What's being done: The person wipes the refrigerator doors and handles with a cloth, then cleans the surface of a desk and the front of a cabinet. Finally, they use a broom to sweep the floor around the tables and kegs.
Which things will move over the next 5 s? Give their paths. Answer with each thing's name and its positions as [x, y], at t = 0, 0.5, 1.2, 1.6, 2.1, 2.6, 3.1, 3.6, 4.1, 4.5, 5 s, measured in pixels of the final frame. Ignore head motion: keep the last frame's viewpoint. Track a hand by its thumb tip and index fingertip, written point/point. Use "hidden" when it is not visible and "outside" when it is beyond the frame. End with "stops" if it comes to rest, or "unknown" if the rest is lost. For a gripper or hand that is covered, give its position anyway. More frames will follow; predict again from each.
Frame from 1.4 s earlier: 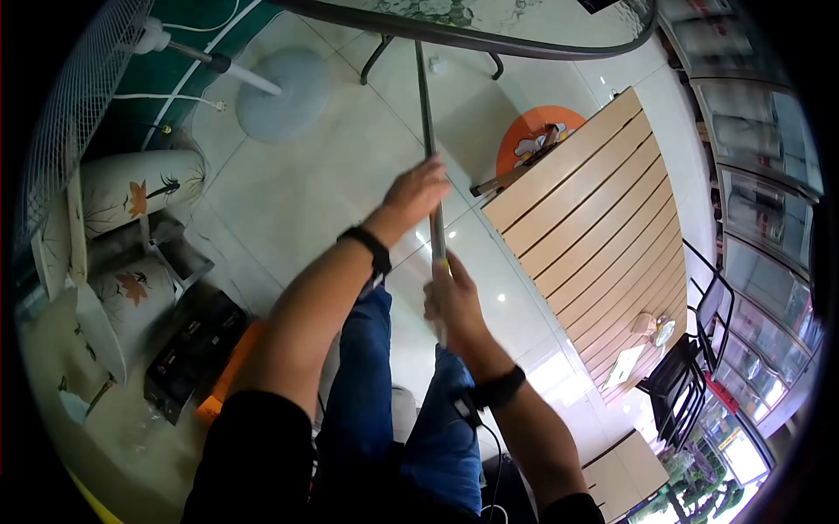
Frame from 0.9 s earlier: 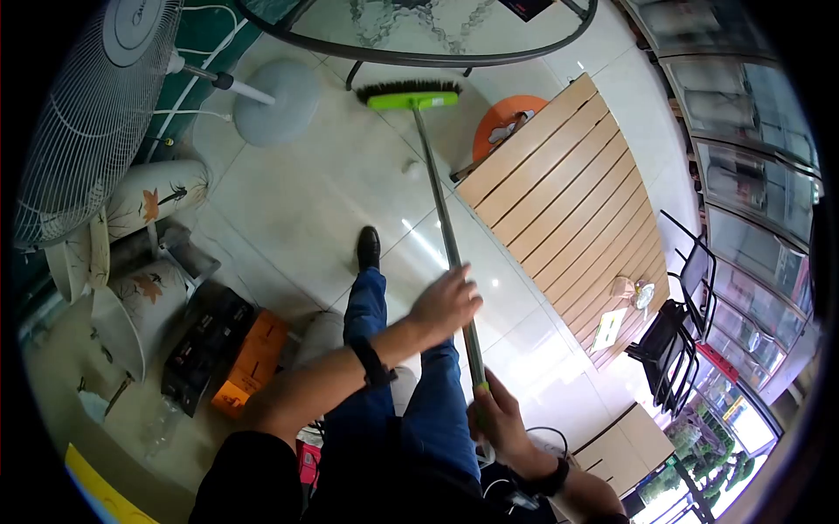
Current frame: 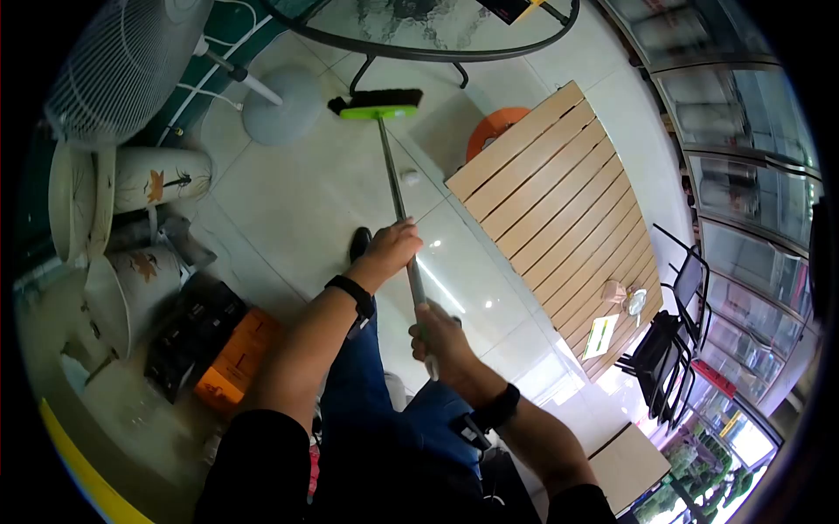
green broom with metal handle: [399, 210] [465, 361] [459, 374] [413, 379] [520, 418] [480, 370] [546, 413] [527, 379] [535, 428] [495, 424] [573, 453]
left hand: [413, 246]/[416, 245] [474, 378]/[478, 379] [498, 403]/[498, 402] [446, 388]/[446, 387] [552, 425]/[550, 424] [495, 366]/[494, 366] [567, 429]/[564, 428] [535, 391]/[533, 389] [554, 443]/[552, 441] [503, 420]/[504, 419] [587, 456]/[586, 453]
right hand: [424, 307]/[417, 303] [500, 444]/[490, 434] [523, 458]/[518, 444] [476, 440]/[470, 429] [579, 463]/[576, 451] [527, 418]/[518, 405] [588, 470]/[582, 465] [556, 438]/[549, 429] [578, 484]/[573, 474] [534, 457]/[529, 452] [607, 481]/[604, 472]

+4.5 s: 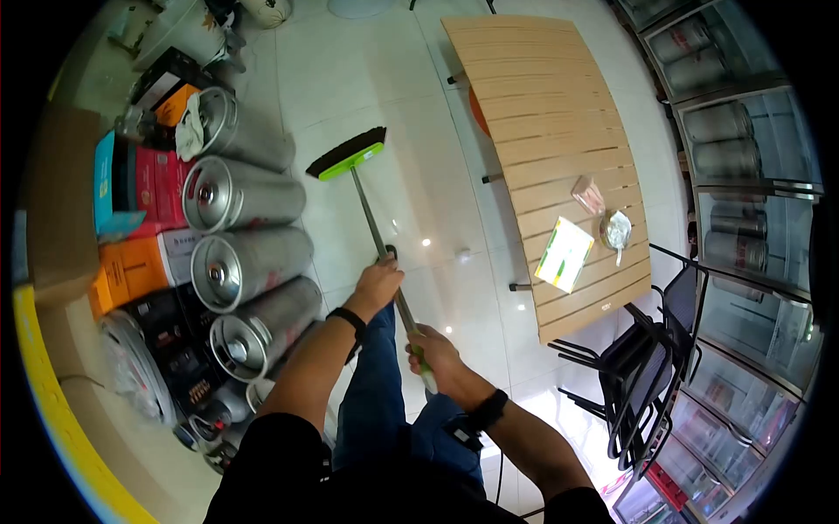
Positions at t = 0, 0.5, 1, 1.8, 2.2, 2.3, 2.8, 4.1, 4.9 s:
green broom with metal handle: [378, 242] [484, 413] [468, 328] [506, 371] [495, 457] [500, 467] [406, 398] [438, 502] [400, 493]
left hand: [395, 279]/[396, 278] [505, 444]/[505, 440] [472, 350]/[471, 350] [502, 398]/[503, 397] [501, 481]/[500, 480] [507, 492]/[506, 492] [418, 410]/[419, 407] [466, 497]/[465, 496] [428, 491]/[428, 490]
right hand: [412, 332]/[409, 327] [531, 499]/[527, 484] [488, 413]/[483, 398] [508, 461]/[508, 443] outside/[510, 510] outside [433, 465]/[434, 447] outside/[491, 518] [453, 523]/[448, 510]

